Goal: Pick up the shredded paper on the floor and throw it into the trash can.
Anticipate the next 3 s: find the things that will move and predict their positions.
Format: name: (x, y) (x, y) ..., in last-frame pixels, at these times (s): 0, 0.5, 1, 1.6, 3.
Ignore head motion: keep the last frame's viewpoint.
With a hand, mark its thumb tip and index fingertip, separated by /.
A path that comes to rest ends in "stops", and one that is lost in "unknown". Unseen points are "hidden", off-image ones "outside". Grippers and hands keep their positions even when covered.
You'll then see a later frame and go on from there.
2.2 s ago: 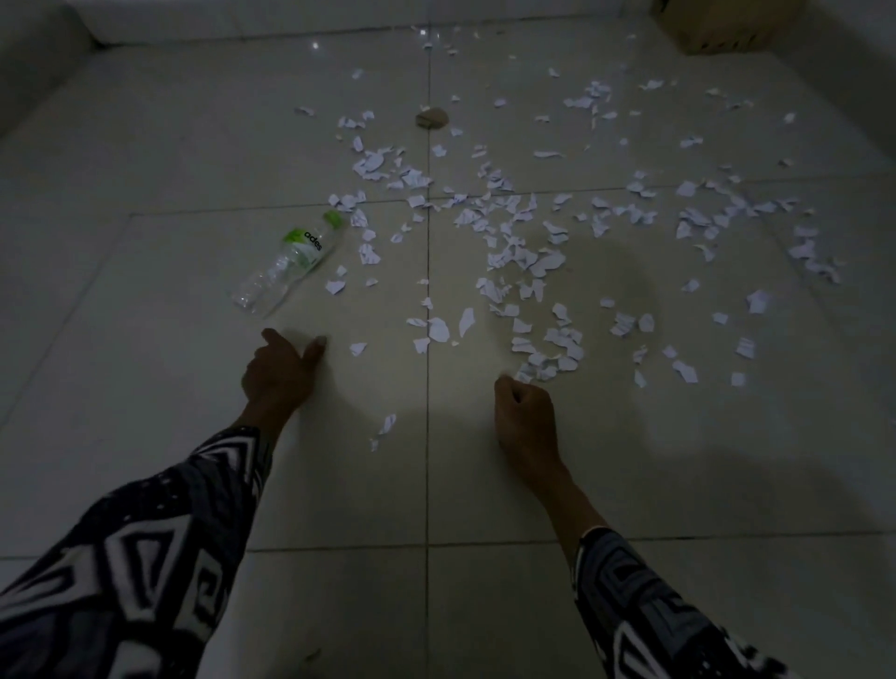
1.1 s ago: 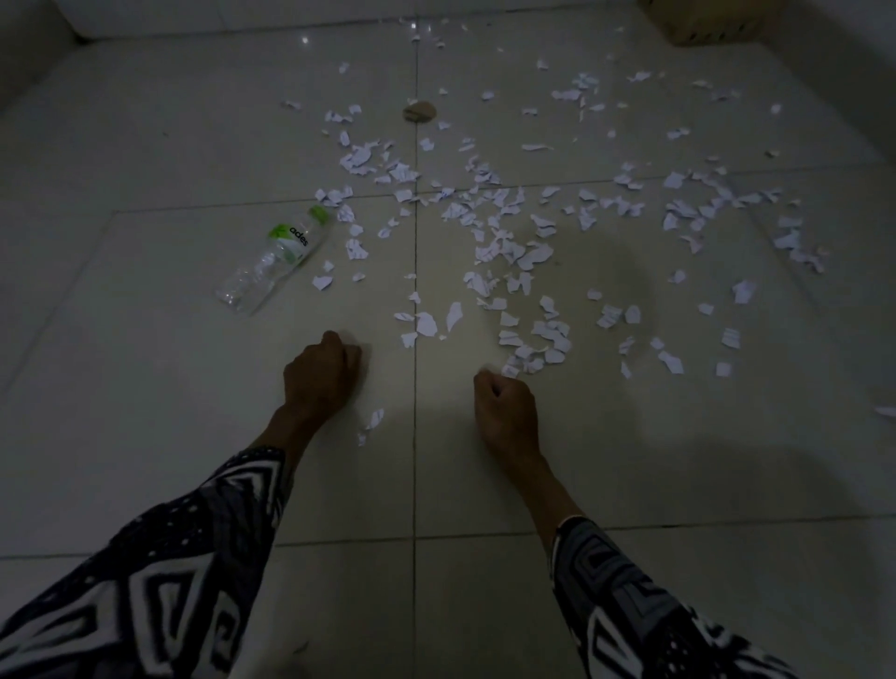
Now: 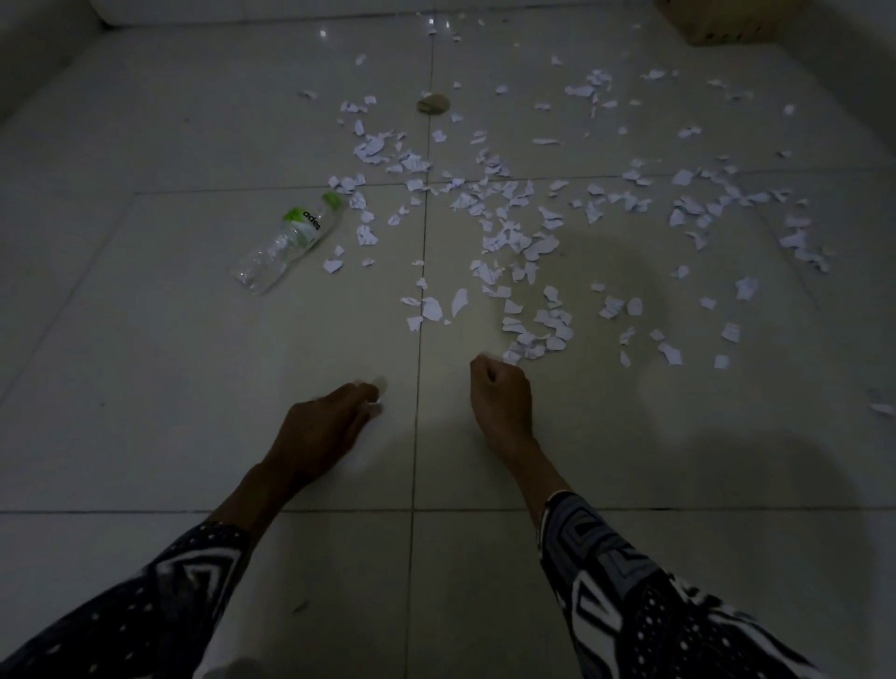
handful of white paper scraps: (536, 335) (536, 335) (536, 335) (536, 335) (540, 306)
left hand: (375, 410)/(374, 398) (376, 403)/(355, 405) (365, 360)/(368, 370) (396, 313)/(406, 360) (539, 332)/(530, 304)
right hand: (482, 360)/(486, 391) (480, 361)/(484, 394) (479, 365)/(483, 399) (515, 363)/(509, 399) (542, 314)/(553, 305)

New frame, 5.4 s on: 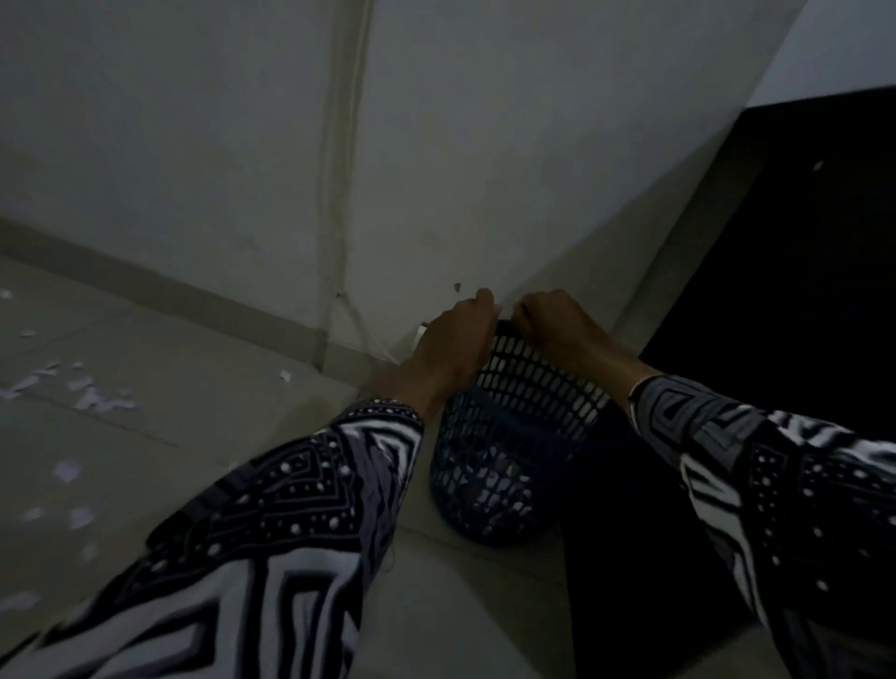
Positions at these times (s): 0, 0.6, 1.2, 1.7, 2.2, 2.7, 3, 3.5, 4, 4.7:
left hand: (487, 320)/(485, 311) (528, 339)/(527, 333) (519, 351)/(515, 334) (535, 347)/(516, 366) (528, 358)/(511, 373) (533, 358)/(516, 365) (522, 348)/(510, 367) (531, 347)/(522, 340) (495, 297)/(479, 283) (200, 254)/(156, 165)
right hand: (525, 316)/(539, 335) (524, 369)/(519, 362) (548, 377)/(547, 359) (543, 354)/(550, 338) (544, 372)/(544, 355) (542, 356)/(541, 347) (541, 358)/(541, 351) (527, 365)/(540, 355) (482, 322)/(482, 324) (211, 263)/(206, 217)

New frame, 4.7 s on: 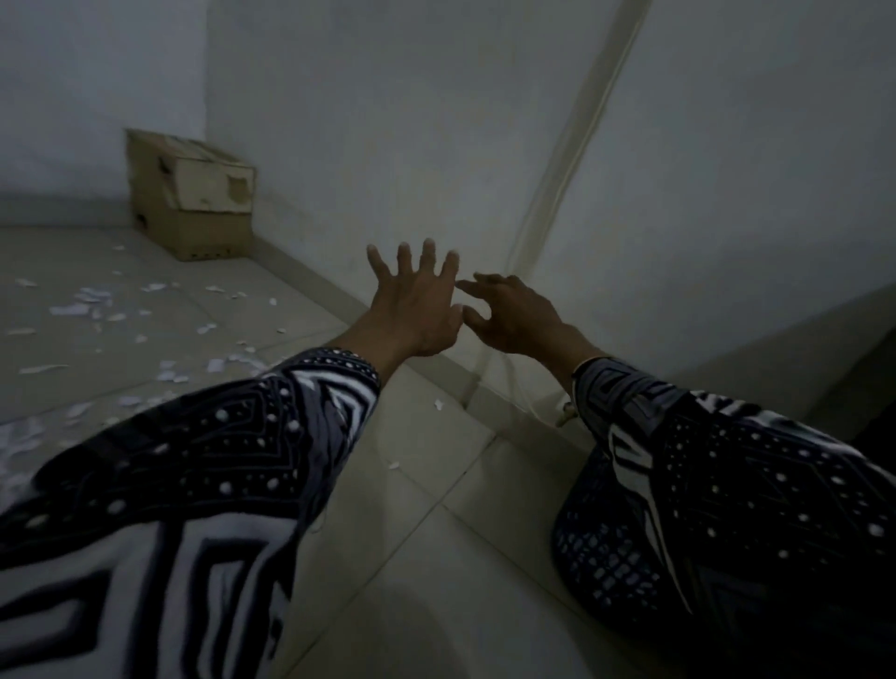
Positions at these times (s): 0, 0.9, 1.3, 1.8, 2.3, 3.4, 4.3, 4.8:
left hand: (463, 302)/(452, 244) (292, 319)/(270, 278) (333, 354)/(322, 317) (379, 397)/(371, 384) (399, 451)/(389, 444) (341, 431)/(339, 442) (297, 476)/(251, 466) (254, 508)/(250, 488)
right hand: (460, 308)/(459, 277) (383, 328)/(382, 313) (413, 357)/(411, 348) (427, 381)/(431, 382) (438, 414)/(435, 405) (332, 404)/(341, 444) (288, 432)/(299, 419) (278, 444)/(282, 435)

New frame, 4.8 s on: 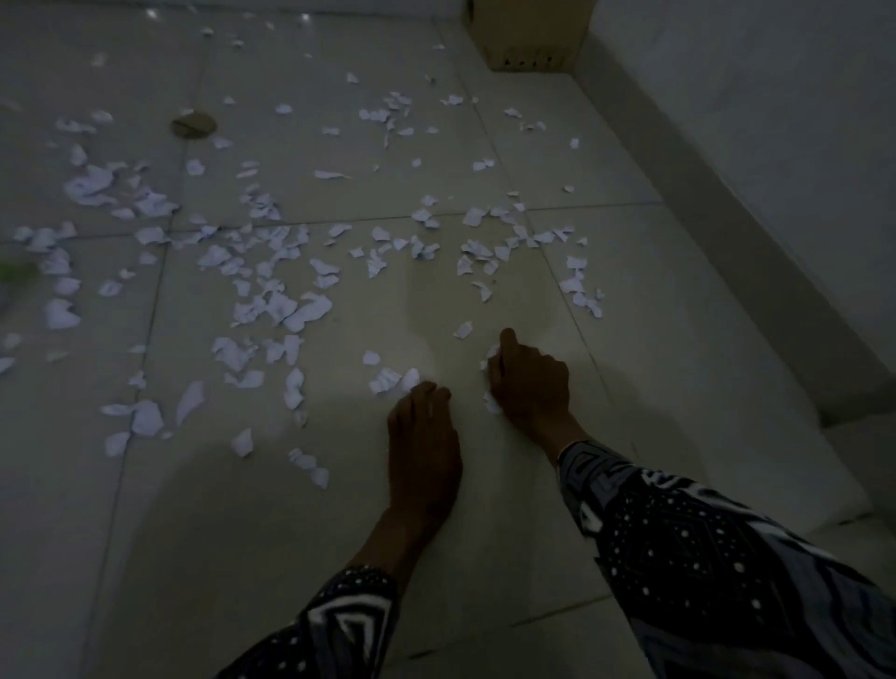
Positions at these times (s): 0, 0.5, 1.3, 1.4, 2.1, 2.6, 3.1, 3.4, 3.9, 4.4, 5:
bunch of white paper scraps: (266, 381) (281, 390) (294, 388) (296, 388) (362, 425) (375, 464) (404, 402) (410, 371) (386, 333) (270, 348) (232, 381)
small bunch of white paper scraps: hidden hidden hidden hidden hidden hidden hidden hidden (387, 395) (387, 395) (352, 394)
left hand: (436, 429)/(442, 400) (237, 431)/(203, 407) (219, 374)/(176, 345) (254, 363)/(215, 331) (367, 438)/(334, 385) (416, 503)/(361, 390) (428, 412)/(411, 386) (417, 372)/(402, 372) (394, 324)/(385, 357) (279, 327)/(292, 363) (245, 368)/(264, 389)
right hand: (495, 357)/(506, 344) (342, 391)/(348, 373) (467, 351)/(462, 327) (465, 350)/(459, 328) (383, 396)/(360, 370) (469, 402)/(450, 375) (474, 416)/(472, 391) (470, 411)/(470, 387) (481, 410)/(480, 396) (457, 395)/(451, 384) (362, 403)/(423, 339)

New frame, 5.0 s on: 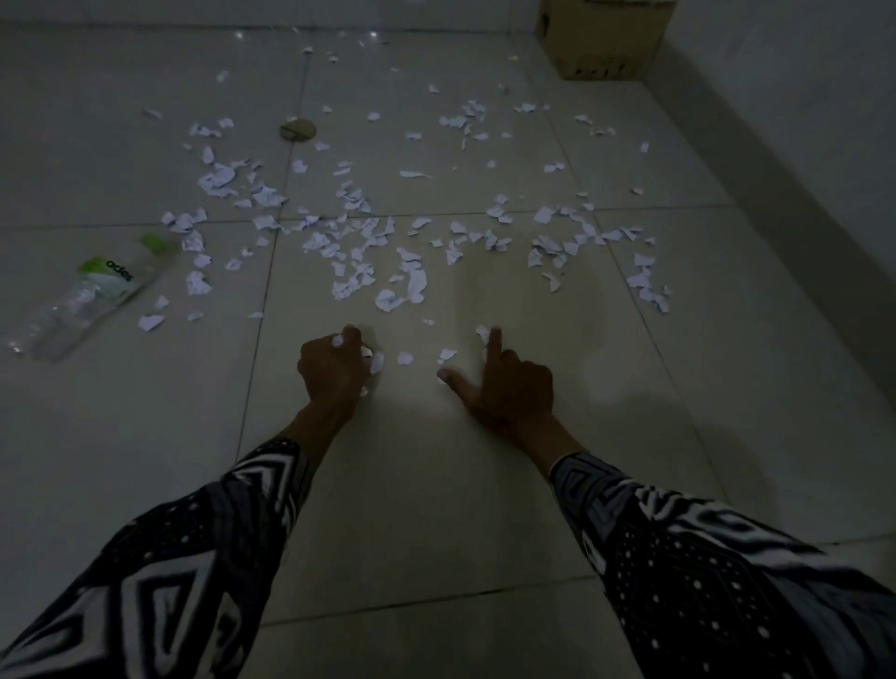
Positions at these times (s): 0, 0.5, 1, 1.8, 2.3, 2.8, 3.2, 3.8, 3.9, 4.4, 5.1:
bunch of white paper scraps: (340, 343) (324, 353) (322, 349) (322, 349) (324, 347) (312, 360) stops
small bunch of white paper scraps: (445, 357) (398, 355) (402, 361) (399, 359) (404, 365) (396, 359) (398, 360) (381, 364) (386, 368) (386, 367) (400, 371)
left hand: (351, 333)/(366, 352) (337, 342)/(347, 365) (331, 338)/(349, 365) (331, 338)/(348, 362) (333, 338)/(349, 364) (327, 346)/(341, 370) (328, 346)/(344, 370) stops
right hand: (447, 370)/(501, 320) (400, 362)/(427, 322) (476, 350)/(491, 321) (416, 378)/(430, 344) (405, 394)/(454, 330) (380, 364)/(407, 291) (403, 355)/(421, 313) (367, 377)/(370, 337) (372, 371)/(393, 359) (372, 358)/(386, 337) (365, 380)/(408, 342)

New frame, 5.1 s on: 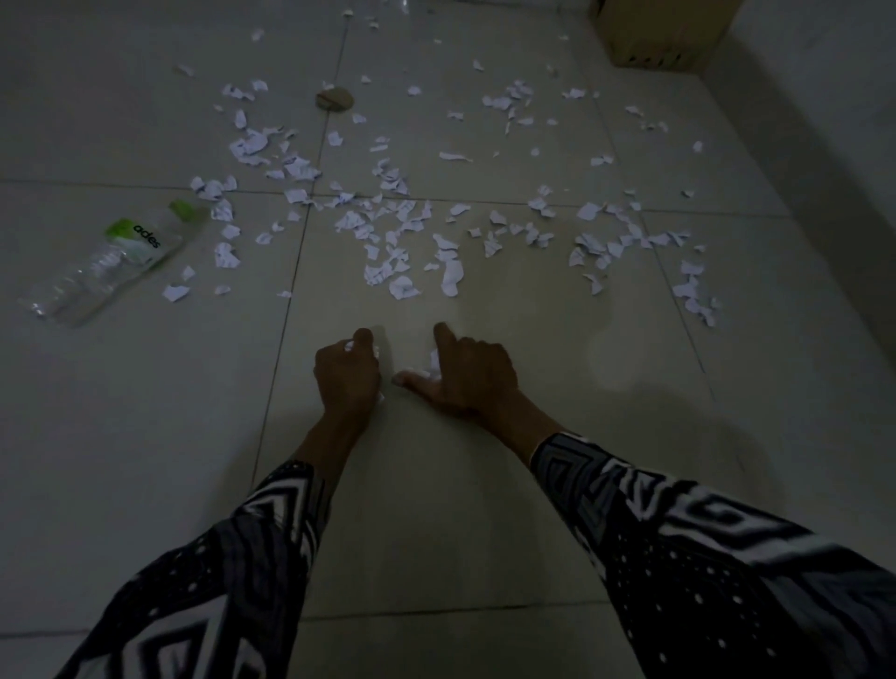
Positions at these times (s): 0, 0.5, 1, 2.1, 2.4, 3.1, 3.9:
bunch of white paper scraps: (350, 347) (353, 347) (349, 353) outside outside hidden hidden
left hand: (365, 337)/(379, 365) (367, 335)/(384, 360) (366, 344)/(378, 367) outside outside unknown
right hand: (397, 374)/(442, 336) (425, 389)/(436, 384) (489, 324)/(490, 359) outside outside unknown

